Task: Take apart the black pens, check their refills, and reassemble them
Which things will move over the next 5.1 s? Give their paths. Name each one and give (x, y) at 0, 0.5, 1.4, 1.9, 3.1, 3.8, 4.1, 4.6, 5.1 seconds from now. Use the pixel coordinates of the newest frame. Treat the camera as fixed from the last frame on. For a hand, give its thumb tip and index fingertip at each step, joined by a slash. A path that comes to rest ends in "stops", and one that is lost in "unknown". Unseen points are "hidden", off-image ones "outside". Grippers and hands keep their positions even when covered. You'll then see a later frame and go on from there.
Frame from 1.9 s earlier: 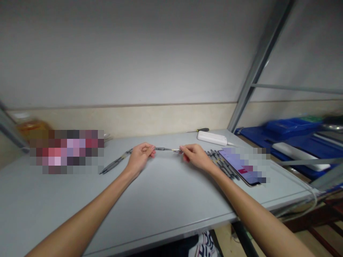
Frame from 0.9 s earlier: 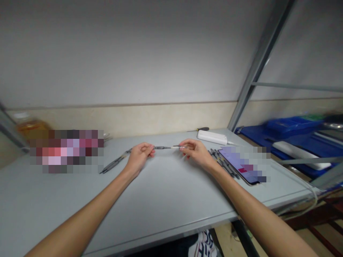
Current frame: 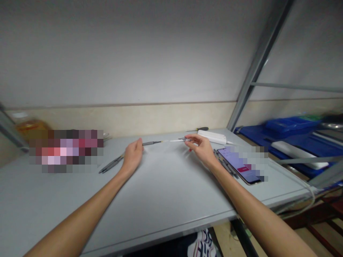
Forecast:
black retractable pen: (162, 142) (163, 142) (166, 144) (167, 145) (170, 149) (171, 151) (170, 150) (170, 150) (188, 148)
left hand: (142, 139)/(141, 150) (144, 140)/(142, 151) (155, 145)/(152, 149) (155, 145)/(152, 148) (158, 148)/(154, 151) (163, 153)/(164, 159) (161, 153)/(160, 157) (160, 152)/(161, 155) (168, 158)/(169, 156)
right hand: (185, 142)/(184, 138) (184, 143)/(184, 139) (180, 144)/(179, 142) (179, 147)/(179, 144) (180, 146)/(183, 155) (180, 145)/(180, 150) (179, 146)/(181, 153) (180, 146)/(181, 155) (192, 132)/(189, 134)

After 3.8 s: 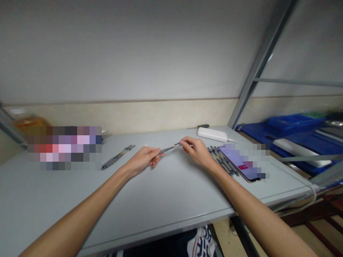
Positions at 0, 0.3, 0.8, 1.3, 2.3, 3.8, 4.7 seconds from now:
black retractable pen: (170, 148) (170, 147) (170, 148) (188, 145) (184, 140) (186, 136) (198, 151)
left hand: (163, 150)/(164, 157) (161, 150)/(160, 155) (159, 149)/(161, 152) (168, 155)/(168, 154) (161, 154)/(161, 156) stops
right hand: (180, 142)/(180, 147) (179, 143)/(180, 150) (180, 143)/(181, 152) (192, 129)/(189, 131) (188, 117)/(191, 128) (196, 110)/(193, 123) (190, 149)/(191, 146)

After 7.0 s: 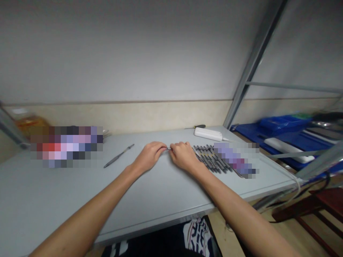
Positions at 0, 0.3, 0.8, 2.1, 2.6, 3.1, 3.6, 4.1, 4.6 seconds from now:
black retractable pen: (168, 148) (168, 151) (165, 156) (170, 147) (170, 144) (168, 147) stops
left hand: (165, 149)/(167, 150) (163, 154)/(166, 151) (158, 156)/(157, 158) (167, 154)/(169, 154) (167, 147)/(166, 147) (161, 145)/(160, 155) (156, 142)/(153, 153) (155, 142)/(152, 152) (154, 141)/(151, 151)
right hand: (171, 150)/(171, 150) (168, 153)/(170, 156) (166, 155)/(168, 157) (169, 144)/(173, 147) (173, 141)/(177, 146) (168, 145)/(173, 145) (168, 148)/(168, 146) (172, 149)/(173, 143) (172, 146)/(173, 146)

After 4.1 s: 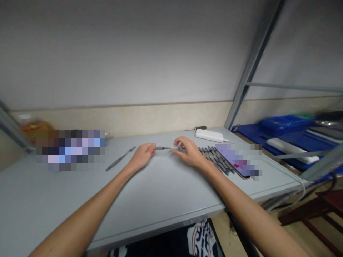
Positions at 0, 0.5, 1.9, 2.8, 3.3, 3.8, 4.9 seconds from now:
black retractable pen: (168, 148) (167, 148) (164, 141) (166, 142) (167, 147) stops
left hand: (156, 144)/(153, 155) (156, 143)/(153, 154) (149, 139)/(145, 148) (150, 140)/(146, 150) (156, 144)/(153, 154) (156, 146)/(155, 150) (156, 147)/(156, 149)
right hand: (173, 151)/(174, 145) (173, 148)/(174, 148) (183, 140)/(183, 138) (181, 143)/(181, 140) (175, 148)/(175, 145) (177, 144)/(177, 141) (179, 140)/(180, 151)

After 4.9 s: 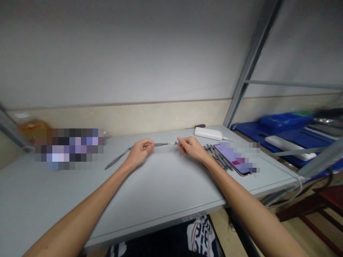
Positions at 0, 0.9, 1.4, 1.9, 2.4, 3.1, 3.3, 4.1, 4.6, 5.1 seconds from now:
black retractable pen: (166, 144) (164, 149) (166, 150) (168, 146) (185, 138) (186, 136) (185, 138) (185, 139) (183, 139) (179, 152)
left hand: (155, 146)/(155, 148) (158, 146)/(158, 154) (159, 149)/(162, 151) (157, 149)/(158, 148) (160, 153)/(161, 153) (158, 154)/(160, 157) stops
right hand: (177, 138)/(178, 149) (168, 150)/(170, 149) (169, 152)/(172, 154) (171, 146)/(174, 147) (188, 117)/(186, 126) (189, 116)/(190, 126) (188, 118)/(191, 127) (187, 119)/(190, 128) (184, 119)/(183, 129) (171, 150)/(173, 154)

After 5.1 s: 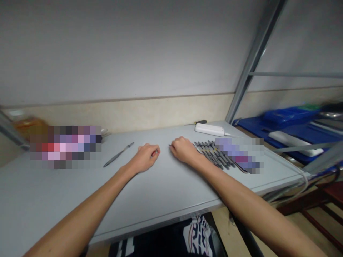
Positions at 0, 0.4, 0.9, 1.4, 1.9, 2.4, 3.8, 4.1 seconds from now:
black retractable pen: (180, 148) (194, 145) (196, 148) hidden hidden hidden hidden hidden
black retractable pen: (118, 154) (118, 154) (117, 155) (147, 146) (163, 147) (164, 145) (165, 148) (170, 146)
left hand: (158, 153)/(160, 155) (158, 154)/(159, 156) (132, 146)/(132, 141) (147, 149)/(154, 145) (162, 147)/(166, 139) (158, 146)/(158, 146) (158, 149)/(161, 150) (165, 148)/(166, 148)
right hand: (171, 147)/(173, 150) (186, 143)/(187, 142) (180, 144)/(180, 141) (170, 149)/(167, 141) (166, 149)/(166, 148) (169, 143)/(171, 146) (168, 148)/(170, 150) (167, 149)/(172, 155)

